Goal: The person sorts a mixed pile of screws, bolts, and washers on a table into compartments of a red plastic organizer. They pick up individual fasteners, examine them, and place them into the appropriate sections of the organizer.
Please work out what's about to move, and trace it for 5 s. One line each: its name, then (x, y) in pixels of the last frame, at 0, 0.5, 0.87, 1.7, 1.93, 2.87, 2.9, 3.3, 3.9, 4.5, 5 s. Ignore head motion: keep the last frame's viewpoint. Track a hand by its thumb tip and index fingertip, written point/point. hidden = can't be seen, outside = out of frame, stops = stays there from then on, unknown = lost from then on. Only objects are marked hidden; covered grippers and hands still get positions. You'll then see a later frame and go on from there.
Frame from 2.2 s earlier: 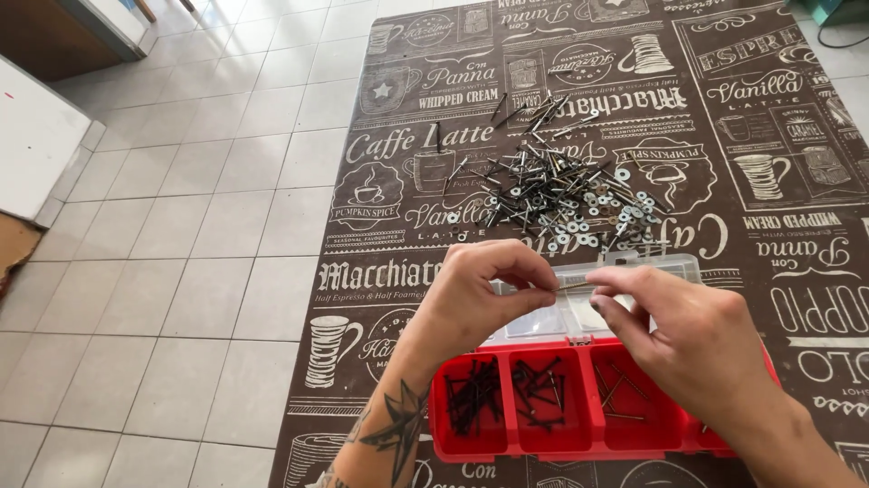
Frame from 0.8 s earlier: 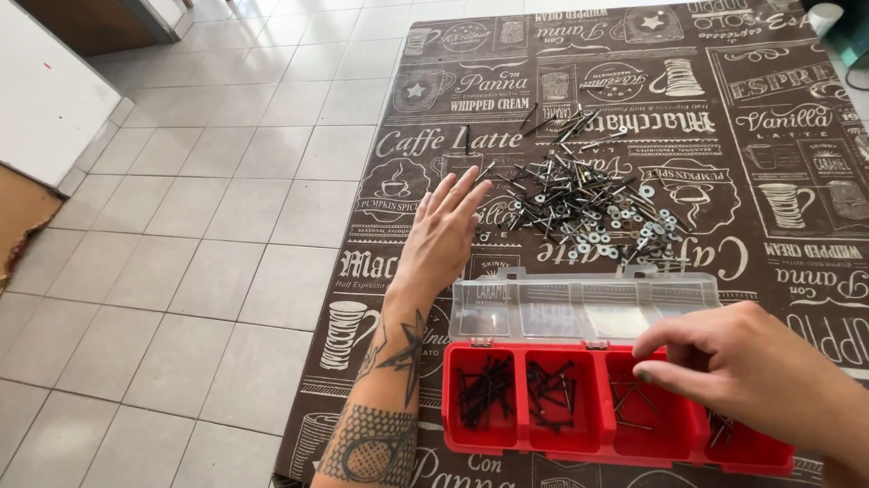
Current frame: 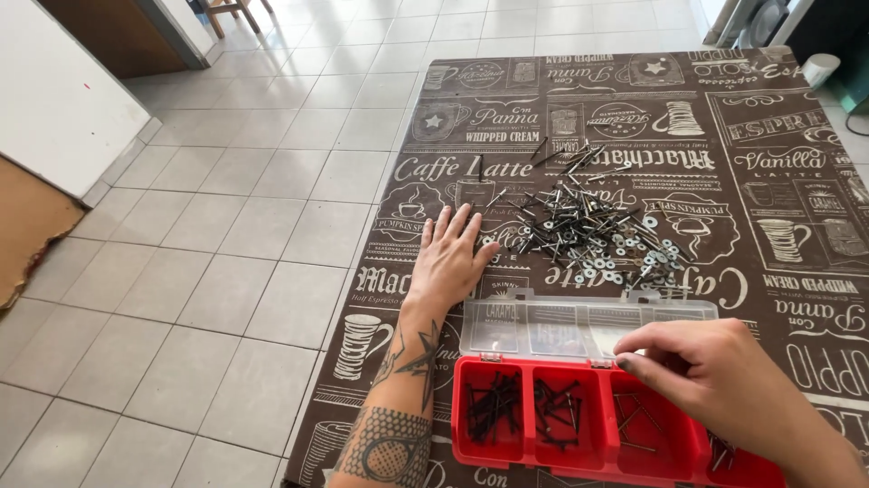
thin metal screw: hidden hidden hidden (612, 338) (636, 360) hidden hidden hidden hidden hidden hidden
left hand: (498, 242)/(478, 211) (479, 245)/(475, 244) (540, 271)/(543, 261) (597, 340)/(604, 319) (589, 329)/(596, 309) (497, 223)/(491, 248) (496, 223)/(490, 247) (504, 230)/(501, 249) (512, 237)/(510, 251) stops
right hand: (627, 367)/(616, 361) (623, 365)/(614, 361) (627, 355)/(618, 341) (618, 352)/(614, 334) (641, 370)/(634, 360) (671, 323)/(666, 291) (674, 318)/(671, 283) (621, 250)/(607, 239) (605, 216)/(603, 221) (594, 233)/(598, 232) (591, 226)/(579, 222)

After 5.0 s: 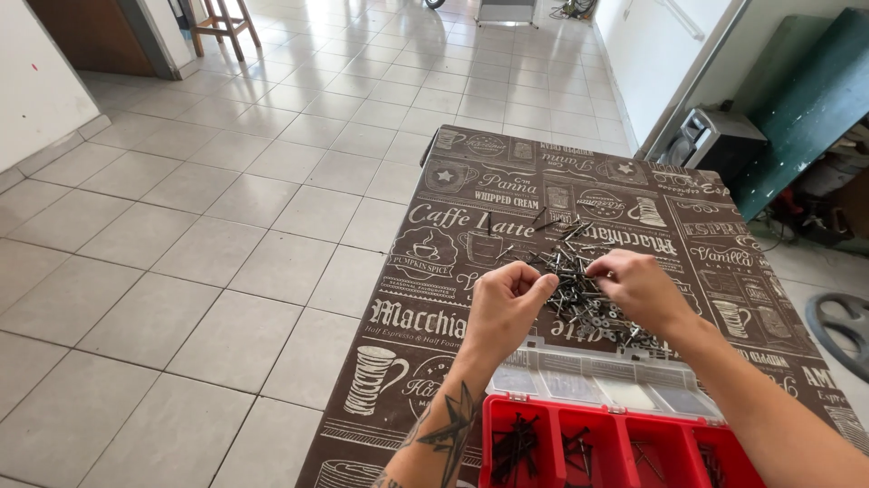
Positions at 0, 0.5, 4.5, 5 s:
silver screw: (592, 278) (635, 351) hidden hidden
left hand: (553, 282)/(547, 294) (619, 361)/(623, 347) (572, 307)/(573, 304) (573, 308)/(572, 305)
right hand: (595, 283)/(584, 279) (654, 367)/(649, 353) unknown

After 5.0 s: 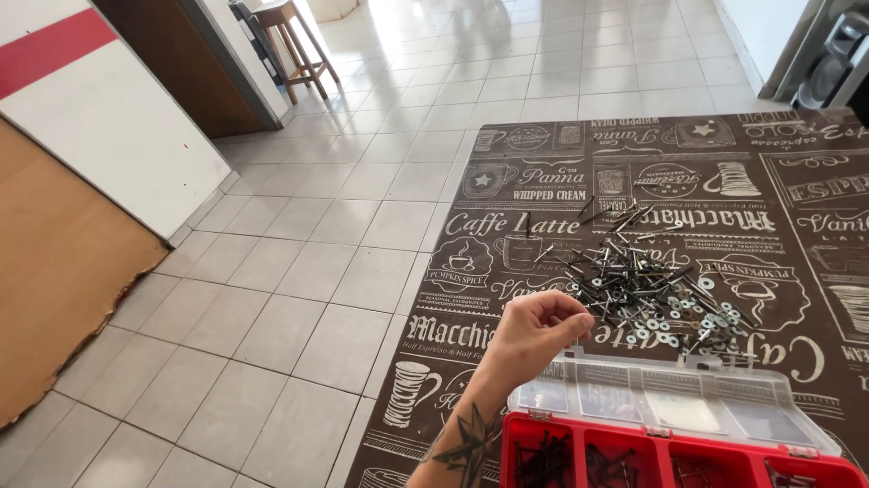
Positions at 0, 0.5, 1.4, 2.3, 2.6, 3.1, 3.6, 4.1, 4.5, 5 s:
silver screw: hidden hidden hidden hidden hidden (708, 319) (638, 365) (677, 429) outside hidden
left hand: (589, 322)/(590, 318) (589, 318)/(589, 318) (581, 320)/(581, 320) (583, 324)/(587, 326) (589, 326)/(590, 330) (602, 337)/(602, 342) (628, 366)/(636, 381) (671, 431)/(671, 429) (614, 351)/(614, 350) (637, 365)/(636, 365)

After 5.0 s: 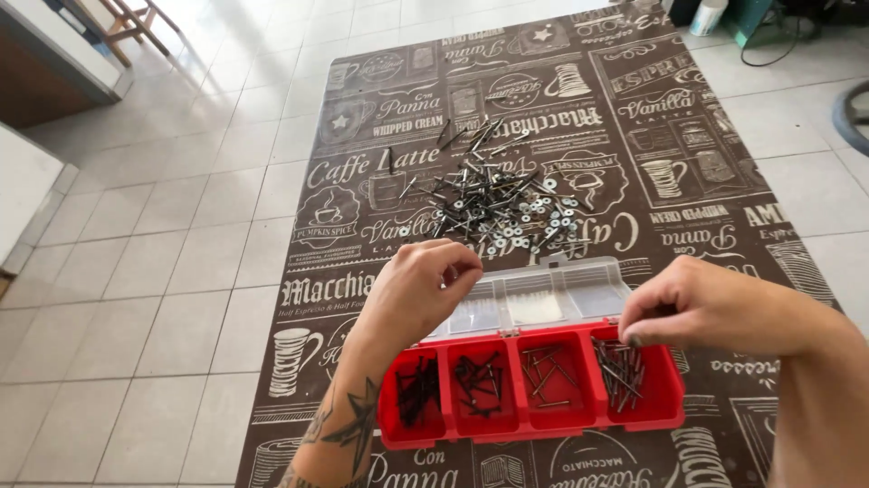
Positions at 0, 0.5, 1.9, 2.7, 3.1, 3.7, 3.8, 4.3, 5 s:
left hand: (478, 277)/(480, 278) (608, 350)/(600, 363) (500, 237)/(513, 242) (505, 230)/(514, 234) (514, 243)/(519, 244) (513, 250)/(514, 252) (515, 252)/(516, 252) (549, 297)/(550, 293) (546, 312)/(553, 294)
right hand: (622, 344)/(629, 368) (610, 276)/(609, 285) (618, 262)/(601, 257) (590, 279)/(581, 277) (583, 283)/(577, 280) (582, 287)/(574, 283) (581, 287)/(573, 284) (565, 297)/(555, 298) (562, 302)/(550, 308)

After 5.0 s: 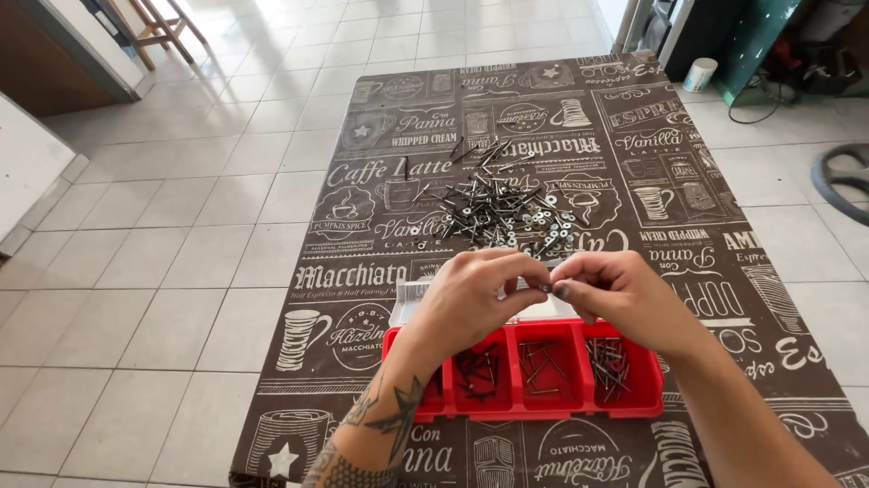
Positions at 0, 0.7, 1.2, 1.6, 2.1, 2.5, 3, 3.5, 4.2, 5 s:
silver screw with wide head: (549, 287) (547, 294) (549, 291) (542, 287) (603, 317) hidden hidden hidden hidden hidden
small metal screw: hidden hidden hidden hidden hidden hidden hidden hidden (570, 264) (547, 285)
left hand: (545, 297)/(553, 281) (540, 275)/(544, 271) (543, 277)/(543, 279) (539, 278)/(536, 272) (509, 257)/(508, 257) (497, 256)/(494, 254) (519, 243)/(519, 239) (503, 239)/(509, 248) (566, 267)/(573, 261) (541, 280)/(543, 263)
right hand: (559, 292)/(548, 298) (552, 307)/(539, 304) (556, 296)/(556, 317) (553, 284)/(562, 317) (602, 317)/(617, 333) (604, 323)/(646, 328) (584, 287)/(589, 291) (576, 290)/(583, 292) (572, 282)/(565, 268) (552, 297)/(556, 289)

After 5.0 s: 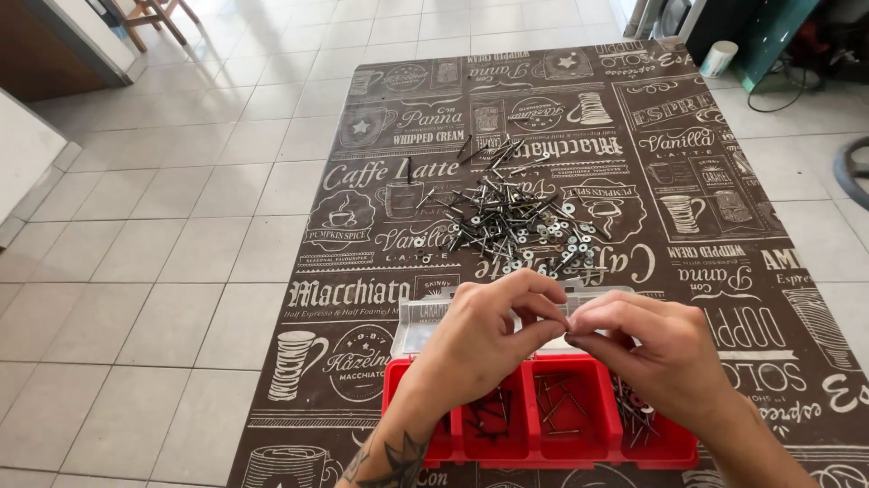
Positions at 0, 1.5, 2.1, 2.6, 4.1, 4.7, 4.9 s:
left hand: (562, 325)/(564, 306) (568, 205)/(571, 198) (563, 215)/(563, 211) (568, 212)/(576, 211) (556, 187)/(565, 179) (553, 192)/(559, 195) (556, 189)/(565, 201)
right hand: (572, 341)/(577, 332) (647, 291)/(640, 289) (608, 303)/(603, 299) (591, 307)/(587, 304) (579, 317)/(580, 314) stops

